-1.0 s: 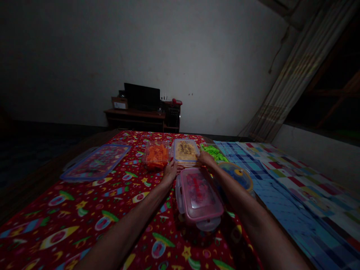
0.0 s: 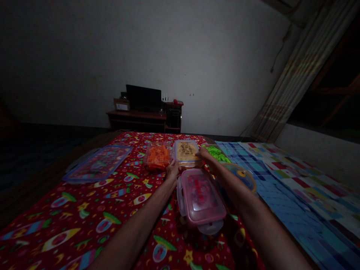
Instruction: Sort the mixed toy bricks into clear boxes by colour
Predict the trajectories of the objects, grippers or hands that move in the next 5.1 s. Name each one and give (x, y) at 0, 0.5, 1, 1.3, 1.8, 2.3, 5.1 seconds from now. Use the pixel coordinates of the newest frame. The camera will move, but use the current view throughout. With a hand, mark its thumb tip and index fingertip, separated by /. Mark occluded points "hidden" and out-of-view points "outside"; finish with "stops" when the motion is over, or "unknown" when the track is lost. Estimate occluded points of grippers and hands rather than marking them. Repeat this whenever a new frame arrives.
right hand: (197, 155)/(197, 153) (199, 158)/(199, 155) (199, 158)/(198, 154) (199, 158)/(197, 156) (198, 158)/(196, 157) (195, 163)/(191, 156) (189, 154)/(190, 152)

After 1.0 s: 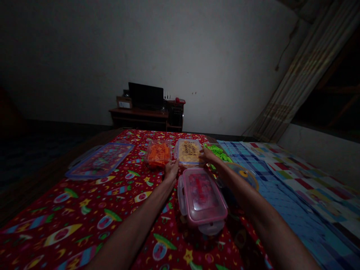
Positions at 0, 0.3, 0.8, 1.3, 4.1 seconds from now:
right hand: (201, 157)/(200, 153) (200, 157)/(198, 155) (200, 157)/(198, 156) (196, 162)/(193, 155) (190, 152)/(191, 151)

